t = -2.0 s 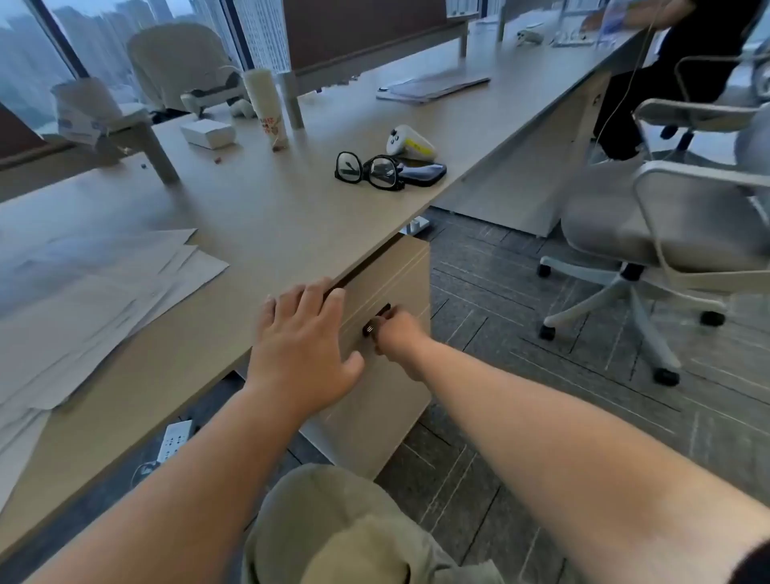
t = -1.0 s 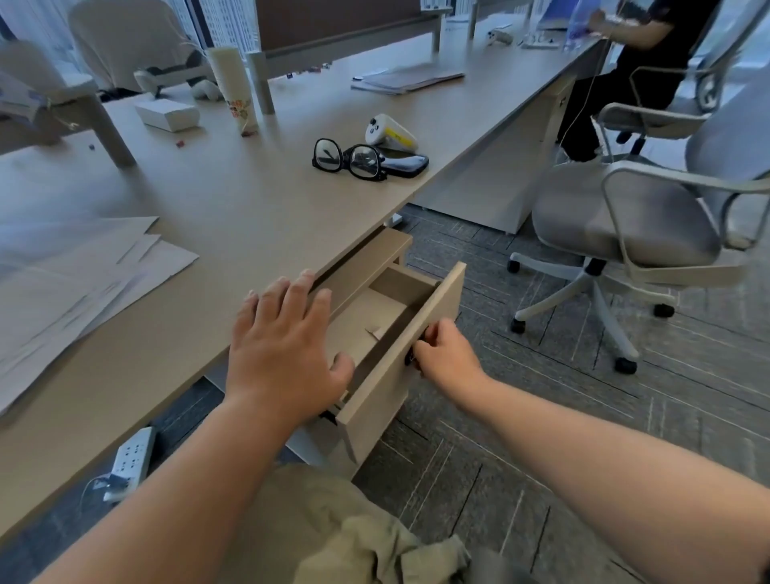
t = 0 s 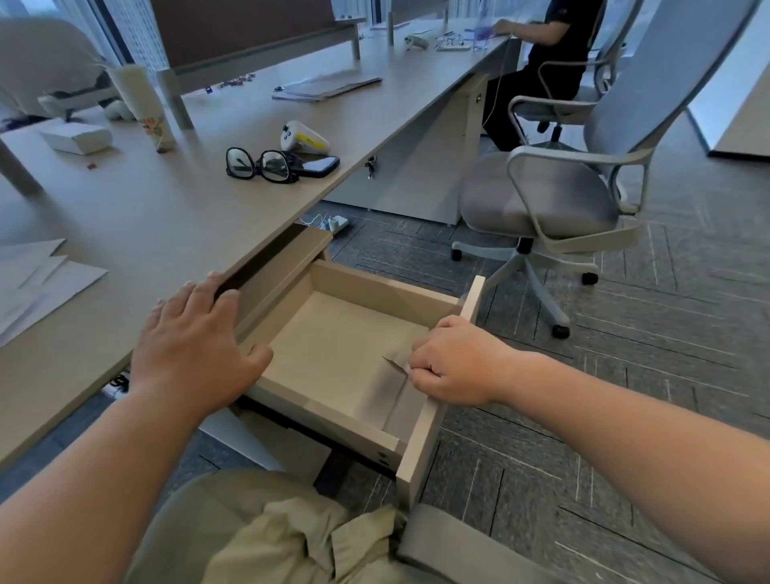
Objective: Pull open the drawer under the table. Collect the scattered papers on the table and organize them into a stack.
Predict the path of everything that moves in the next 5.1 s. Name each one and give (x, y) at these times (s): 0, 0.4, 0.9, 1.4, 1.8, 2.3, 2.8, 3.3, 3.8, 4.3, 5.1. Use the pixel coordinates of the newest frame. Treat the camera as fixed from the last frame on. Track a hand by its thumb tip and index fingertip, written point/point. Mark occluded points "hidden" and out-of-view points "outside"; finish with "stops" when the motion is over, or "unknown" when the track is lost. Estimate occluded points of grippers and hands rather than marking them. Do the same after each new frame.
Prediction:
light wooden drawer: (361, 361) (368, 370) (327, 402) hidden hidden hidden hidden hidden hidden hidden hidden
stack of white paper sheets: (30, 287) (30, 287) (30, 287) (30, 287) outside outside outside outside outside outside outside
left hand: (268, 346)/(234, 292) (262, 347)/(230, 294) (67, 374)/(37, 315) outside outside outside outside outside outside outside outside
right hand: (412, 362)/(436, 382) (434, 375)/(464, 388) (233, 370)/(262, 380) outside outside outside outside outside outside outside outside

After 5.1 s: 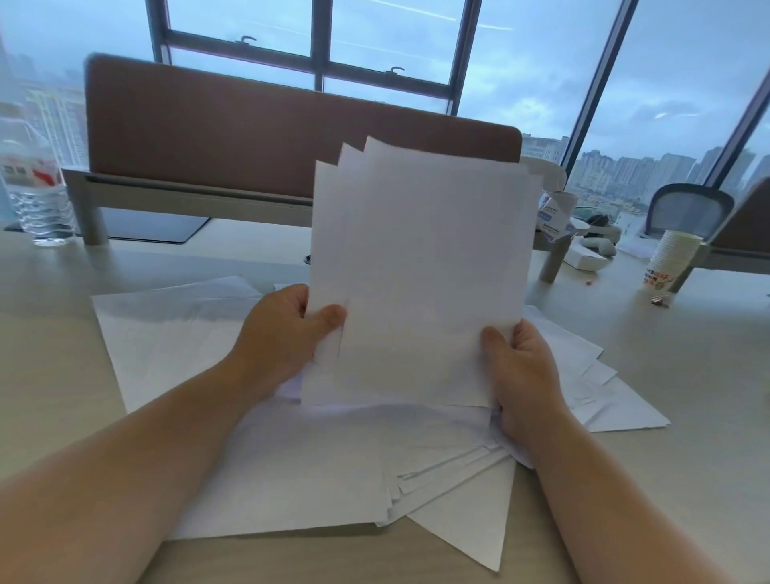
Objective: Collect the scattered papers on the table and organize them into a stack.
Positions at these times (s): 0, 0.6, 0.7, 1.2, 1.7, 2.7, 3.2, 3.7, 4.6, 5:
stack of white paper sheets: (419, 279) (406, 278) (405, 296) (416, 310) (435, 312) (417, 313) (452, 300) (432, 308) (423, 282) (455, 283)
left hand: (338, 304)/(332, 315) (332, 291)/(335, 284) (352, 322)/(345, 292) (344, 313)/(348, 317) (343, 374)/(293, 315) (335, 329)/(342, 347) (317, 340)/(317, 350) (325, 326)/(317, 346) (357, 318)/(357, 306) (330, 353)/(289, 329)
right hand: (484, 329)/(479, 321) (473, 353)/(471, 314) (464, 353)/(455, 319) (471, 341)/(463, 327) (485, 349)/(477, 330) (473, 350)/(462, 332) (497, 346)/(492, 323) (490, 346)/(479, 325) (468, 338)/(470, 313) (495, 339)/(489, 319)

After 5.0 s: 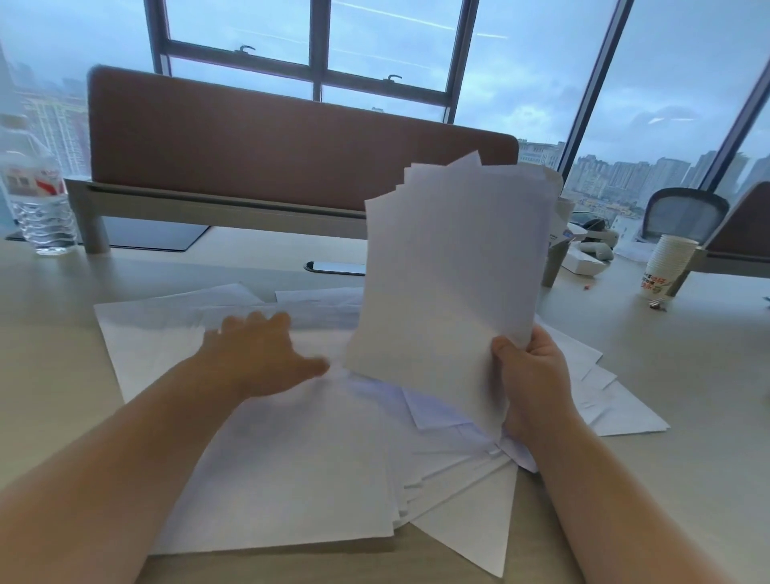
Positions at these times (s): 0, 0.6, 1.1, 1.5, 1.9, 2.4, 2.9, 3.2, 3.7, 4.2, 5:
stack of white paper sheets: (455, 289) (468, 299) (467, 302) (463, 308) (459, 320) (456, 301) (398, 319) (401, 320) (455, 274) (464, 296) (447, 309)
left hand: (331, 360)/(290, 337) (315, 378)/(250, 323) (298, 343)/(280, 334) (346, 361)/(324, 341) (353, 359)/(353, 364) (323, 320)/(319, 330) (298, 256)/(330, 261) (338, 324)/(336, 302) (306, 299)/(288, 319) (296, 366)/(257, 331) (288, 352)/(271, 296)
right hand: (495, 345)/(489, 325) (503, 343)/(505, 325) (502, 342)/(506, 326) (498, 345)/(498, 327) (502, 350)/(500, 329) (506, 328)/(501, 327) (475, 334)/(465, 324) (464, 340)/(467, 325) (487, 342)/(488, 325) (496, 339)/(499, 318) (486, 343)/(487, 324)

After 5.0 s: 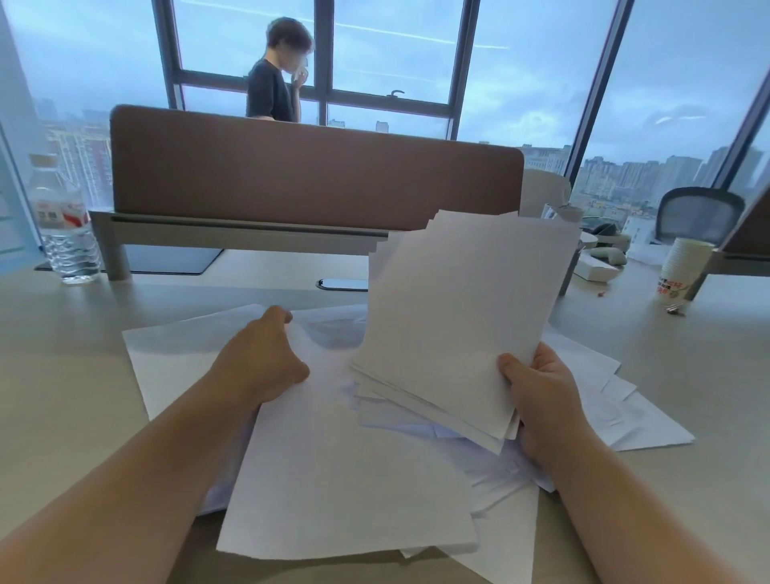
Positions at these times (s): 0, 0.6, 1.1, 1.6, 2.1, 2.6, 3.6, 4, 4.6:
stack of white paper sheets: (460, 325) (459, 322) (403, 329) (404, 359) (399, 337) (393, 358) (431, 354) (440, 344) (432, 332)
left hand: (304, 373)/(286, 318) (308, 327)/(303, 340) (276, 284)/(279, 295) (343, 334)/(335, 320) (326, 305)/(330, 294) (327, 314)/(326, 309) (331, 364)/(314, 332) (347, 366)/(350, 378) (317, 310)/(316, 328)
right hand: (501, 358)/(500, 339) (505, 353)/(502, 343) (493, 348)/(481, 343) (471, 360)/(461, 347) (462, 375)/(453, 357) (480, 350)/(451, 355) (469, 372)/(468, 361) (486, 359)/(485, 349) (490, 347)/(489, 351)

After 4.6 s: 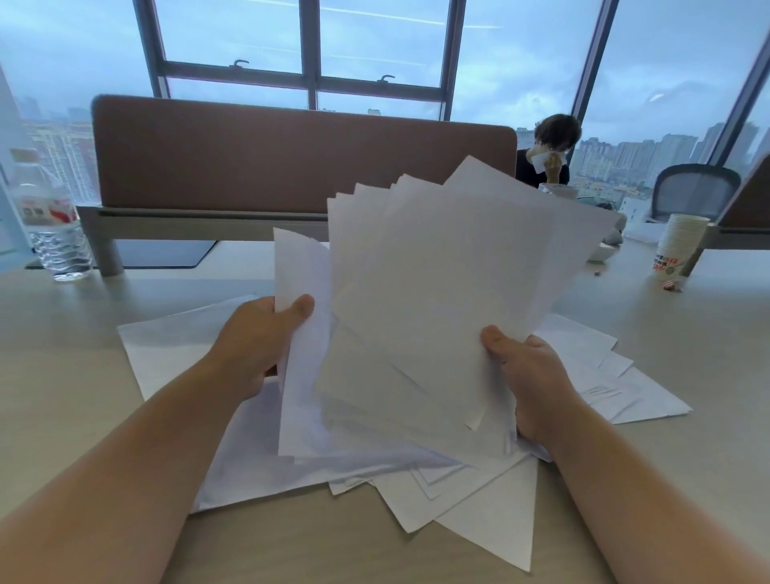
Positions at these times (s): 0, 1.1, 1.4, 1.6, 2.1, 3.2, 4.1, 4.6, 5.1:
stack of white paper sheets: (427, 313) (397, 338) (424, 314) (466, 307) (470, 314) (406, 311) (417, 295) (414, 320) (405, 326)
left hand: (311, 295)/(311, 313) (344, 326)/(346, 309) (333, 300)/(335, 329) (326, 395)/(301, 342) (322, 380)/(256, 334) (292, 269)/(298, 279) (322, 280)/(322, 284) (354, 312)/(355, 311) (342, 304)/(353, 301)
right hand: (486, 325)/(485, 330) (459, 361)/(448, 339) (477, 340)/(473, 321) (499, 341)/(501, 315) (501, 345)/(502, 315) (483, 328)/(475, 324) (487, 336)/(480, 319) (475, 348)/(470, 315) (458, 352)/(451, 340)

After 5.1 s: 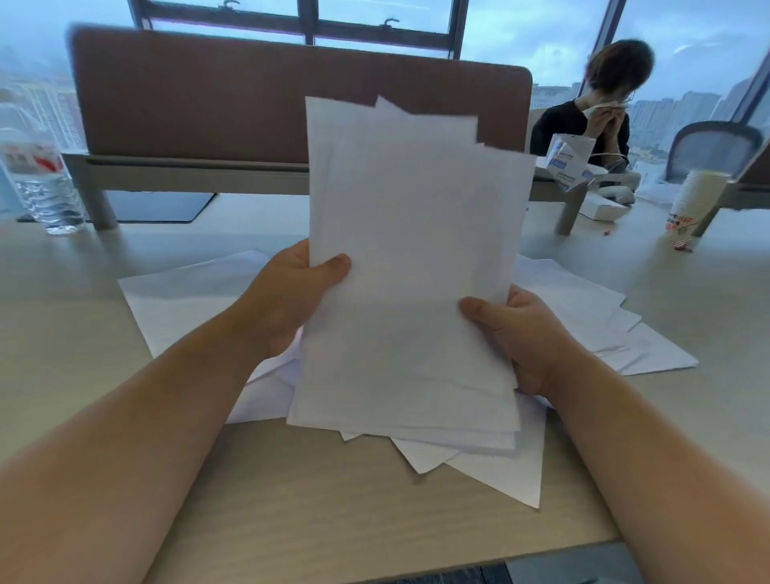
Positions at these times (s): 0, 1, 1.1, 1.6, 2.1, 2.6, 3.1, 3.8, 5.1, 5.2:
stack of white paper sheets: (409, 277) (466, 264) (466, 263) (464, 258) (483, 260) (446, 253) (435, 317) (439, 307) (423, 318) (424, 319)
left hand: (344, 253)/(355, 251) (298, 297)/(297, 283) (288, 261)/(286, 278) (368, 308)/(366, 323) (340, 333)/(309, 312) (322, 260)/(331, 248) (287, 238)/(304, 256) (333, 303)/(334, 315) (292, 276)/(280, 264) (294, 293)/(285, 284)
right hand: (462, 304)/(455, 293) (503, 290)/(508, 269) (503, 287)/(506, 269) (503, 278)/(501, 265) (513, 283)/(515, 270) (500, 278)/(496, 268) (487, 303)/(491, 283) (497, 307)/(495, 288) (486, 318)/(480, 297) (485, 317)/(480, 296)

